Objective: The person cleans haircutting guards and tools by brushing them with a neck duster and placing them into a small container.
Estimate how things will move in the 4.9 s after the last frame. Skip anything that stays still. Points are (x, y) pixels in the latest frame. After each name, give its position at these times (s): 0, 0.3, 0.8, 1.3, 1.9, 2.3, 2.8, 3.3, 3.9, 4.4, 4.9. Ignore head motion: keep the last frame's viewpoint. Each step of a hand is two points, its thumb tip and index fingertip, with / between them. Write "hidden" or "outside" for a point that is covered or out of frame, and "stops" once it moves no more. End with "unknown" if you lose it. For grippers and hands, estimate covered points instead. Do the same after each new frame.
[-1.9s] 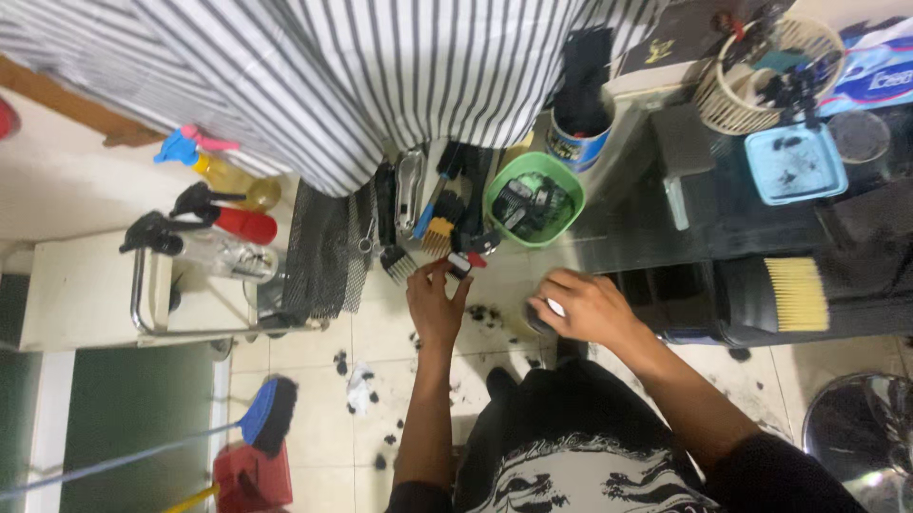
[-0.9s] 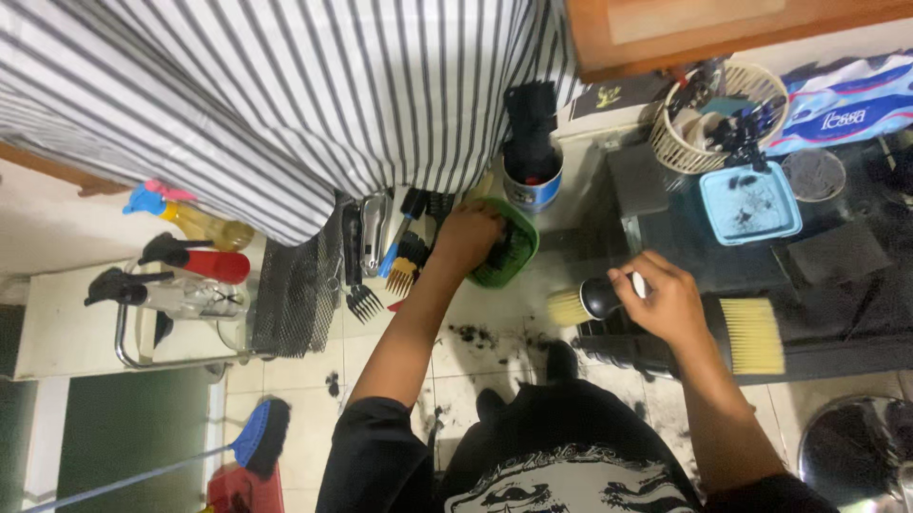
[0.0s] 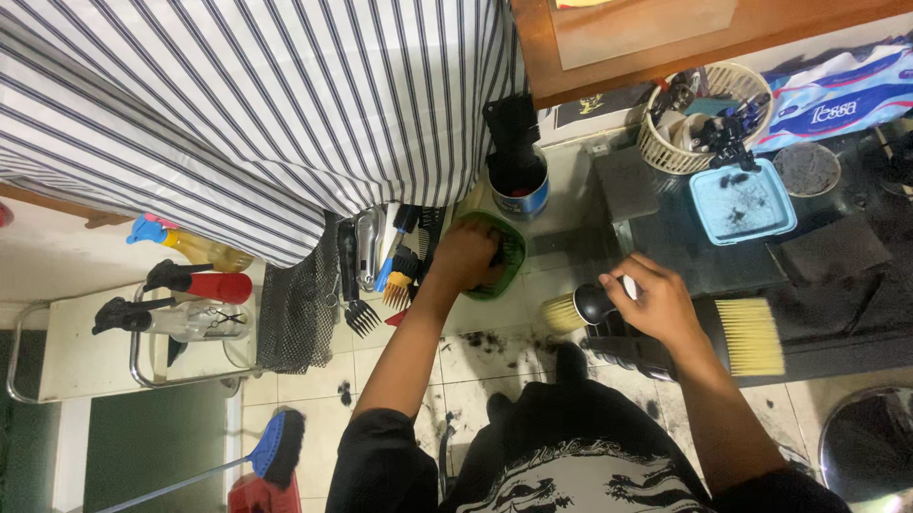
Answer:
neck duster with black handle and pale bristles: (591, 304) (593, 300) (551, 308) (449, 378) (401, 404) (400, 430) (403, 432) (404, 423) (410, 387) (430, 361) (429, 402)
black toothed clipper guard: (495, 254) (490, 256) (435, 329) (392, 391) (383, 406) (384, 404) (393, 399) (395, 392) (398, 401) (397, 372) (405, 368)
left hand: (499, 268)/(490, 240) (491, 271)/(481, 241) (442, 352)/(420, 298) (401, 411)/(363, 357) (396, 434)/(361, 371) (399, 432)/(367, 370) (406, 428)/(375, 367) (406, 426)/(377, 367) (410, 425)/(381, 367) (387, 378)/(404, 354) (389, 379)/(418, 367)
right hand: (604, 277)/(614, 276) (611, 276)/(618, 274) (583, 285)/(588, 288) (458, 356)/(462, 352) (410, 397)/(413, 389) (406, 406)/(410, 396) (406, 404)/(411, 396) (410, 391)/(415, 383) (420, 385)/(427, 377) (453, 353)/(459, 351) (440, 384)/(448, 381)

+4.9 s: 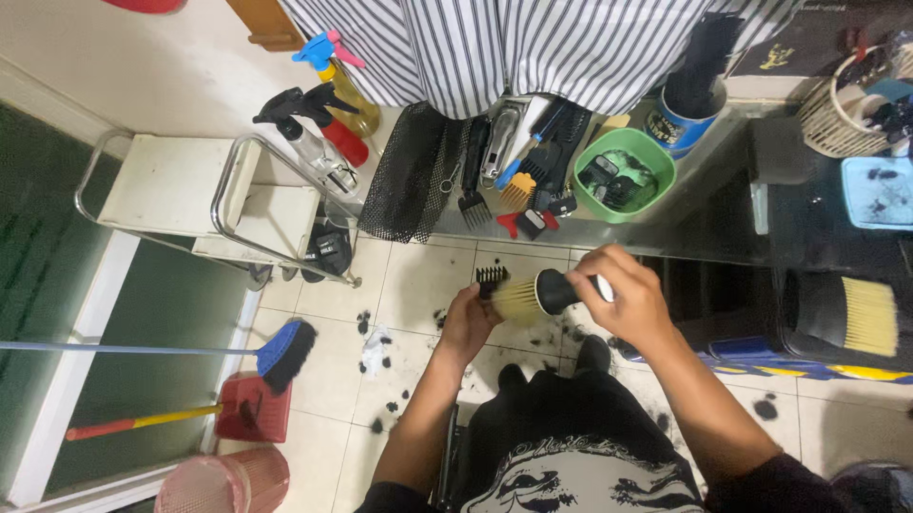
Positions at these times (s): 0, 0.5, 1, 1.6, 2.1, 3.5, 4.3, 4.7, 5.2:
neck duster with black handle and pale bristles: (551, 292) (551, 315) (579, 241) (627, 261) (697, 254) (713, 255) (583, 279) (535, 309) (522, 319)
black toothed clipper guard: (491, 281) (507, 282) (520, 234) (516, 230) hidden hidden (527, 219) stops
black short-toothed clipper guard: hidden hidden hidden hidden hidden (611, 192) (520, 305) (491, 304) hidden
left hand: (474, 286)/(502, 285) (488, 288)/(513, 284) (523, 254)/(502, 223) (514, 247)/(500, 214) (572, 196)/(577, 181) (599, 203)/(609, 170) (520, 321)/(513, 287) (490, 337)/(480, 295) (477, 337)/(475, 308)
right hand: (568, 278)/(579, 276) (567, 296)/(579, 292) (582, 254)/(600, 244) (642, 255)/(654, 255) (726, 247)/(735, 245) (738, 248)/(749, 245) (607, 276)/(618, 271) (554, 291)/(562, 286) (546, 297)/(556, 292)

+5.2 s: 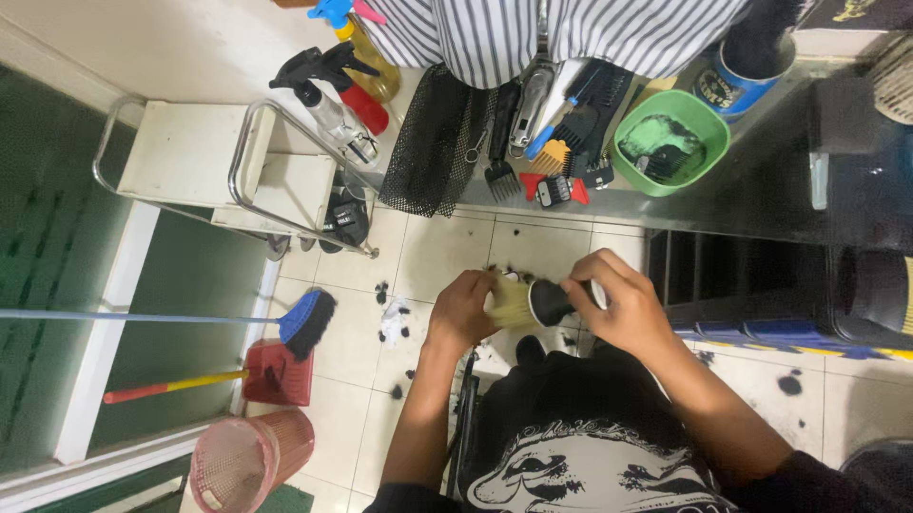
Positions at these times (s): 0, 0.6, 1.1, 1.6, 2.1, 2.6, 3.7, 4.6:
neck duster with black handle and pale bristles: (546, 301) (550, 294) (550, 285) (552, 289) (547, 286) (576, 250) (627, 249) (684, 239)
black short-toothed clipper guard: hidden hidden hidden hidden (492, 281) (496, 268) (530, 212) (530, 202)
left hand: (497, 318)/(495, 288) (512, 330)/(492, 249) (519, 322)/(492, 243) (515, 325)/(485, 240) (517, 318)/(478, 236) (482, 273)/(503, 266) (534, 226)/(517, 199) (533, 220)/(530, 195)
right hand: (573, 278)/(584, 273) (569, 274)/(581, 270) (574, 264)/(586, 260) (577, 261)/(593, 259) (571, 272)/(586, 267) (600, 254)/(614, 254) (637, 258)/(656, 253) (687, 233)/(703, 240)

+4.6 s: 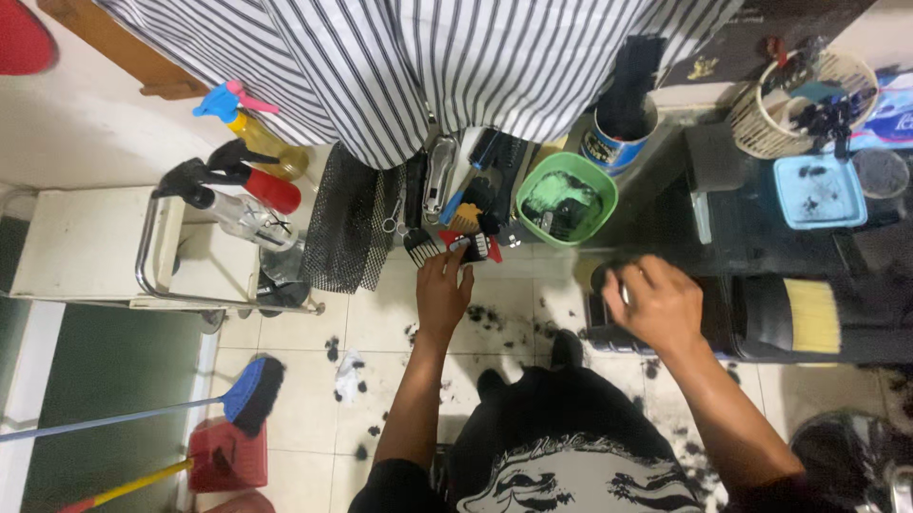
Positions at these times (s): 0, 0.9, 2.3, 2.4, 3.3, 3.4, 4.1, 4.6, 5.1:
neck duster with black handle and pale bristles: (602, 278) (604, 284) (610, 293) (623, 290) (641, 286) (640, 287) (640, 288) (651, 286) (628, 306)
black long-toothed clipper guard with silver tab: hidden hidden hidden hidden (539, 228) (542, 231) (540, 224) (549, 221) (500, 301)
left hand: (468, 267)/(461, 245) (495, 271)/(470, 247) (502, 241)/(499, 223) (533, 224)/(534, 210) (530, 251)/(549, 223) (527, 256)/(545, 228) (525, 252)/(550, 207) (538, 247)/(542, 196) (513, 327)/(500, 280)
right hand: (604, 272)/(619, 277) (623, 274)/(637, 277) (626, 276)/(636, 275) (643, 273)/(652, 272) (654, 269)/(662, 266) (653, 270)/(661, 267) (651, 271)/(657, 267) (666, 270)/(673, 266) (654, 285)/(660, 284)

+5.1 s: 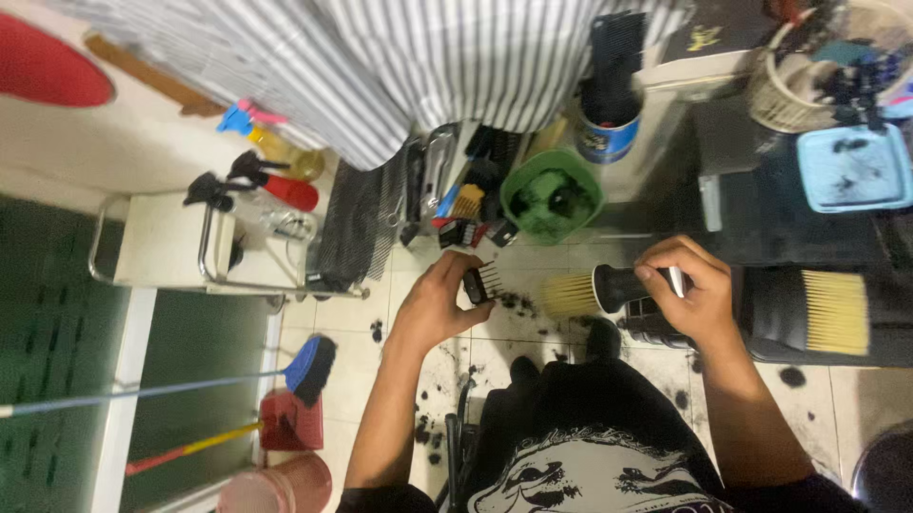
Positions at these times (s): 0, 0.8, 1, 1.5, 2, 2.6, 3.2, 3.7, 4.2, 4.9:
neck duster with black handle and pale bristles: (611, 289) (455, 338) (445, 349) (443, 341) (456, 328) (473, 311) (439, 352) (469, 308) (454, 351) (533, 299)
black long-toothed clipper guard with silver tab: (479, 282) (421, 344) (421, 345) (423, 349) (424, 353) (433, 339) (431, 328) (435, 325) (426, 309) (472, 256)
left hand: (491, 308)/(480, 262) (444, 361)/(398, 291) (442, 363)/(394, 296) (445, 355)/(402, 292) (449, 362)/(408, 296) (451, 357)/(409, 292) (454, 358)/(401, 286) (427, 322)/(442, 303) (415, 316)/(435, 301) (484, 268)/(473, 235)
right hand: (639, 269)/(645, 267) (465, 326)/(472, 320) (455, 335)/(462, 325) (454, 324)/(462, 317) (467, 307)/(476, 305) (476, 303)/(488, 302) (448, 341)/(457, 334) (486, 294)/(496, 292) (460, 342)/(470, 337) (539, 300)/(553, 295)

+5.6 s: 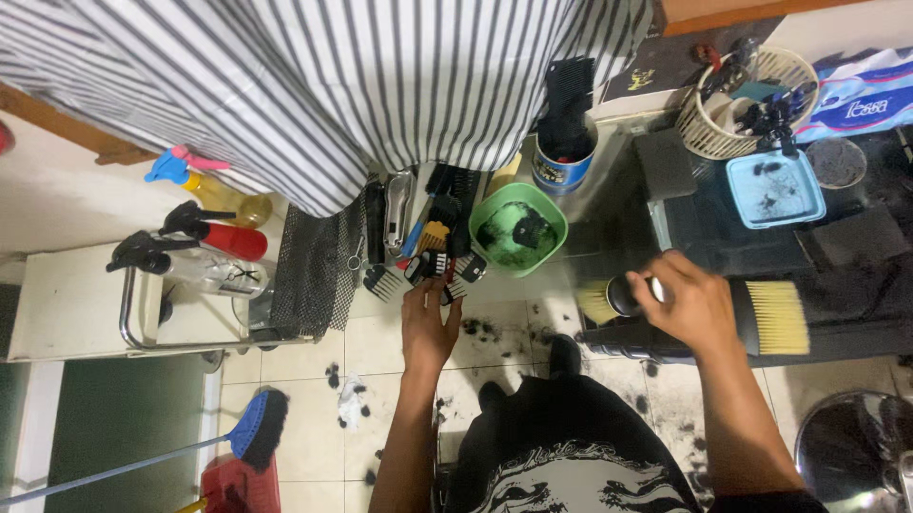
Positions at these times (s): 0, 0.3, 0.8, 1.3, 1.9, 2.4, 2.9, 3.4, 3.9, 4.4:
neck duster with black handle and pale bristles: (622, 295) (624, 292) (632, 288) (632, 285) (576, 295) (440, 373) (430, 385) (434, 399) (429, 400) (435, 381)
large black clipper guard: (529, 231) (529, 231) (526, 238) (525, 230) (483, 326) (400, 376) (396, 381) (407, 384) (403, 388) hidden
left hand: (457, 300)/(441, 277) (493, 252)/(498, 238) (507, 241)/(518, 224) (516, 256)/(516, 214) (482, 355)/(472, 305) (420, 401)/(379, 335) (420, 412)/(378, 341) stops
right hand: (632, 273)/(649, 278) (635, 269)/(648, 273) (639, 269)/(652, 267) (642, 266)/(652, 261) (608, 278)/(616, 281) (449, 365)/(454, 354) (434, 374)/(443, 367) (432, 384)/(440, 374) (431, 378)/(440, 370) (451, 371)/(457, 354)

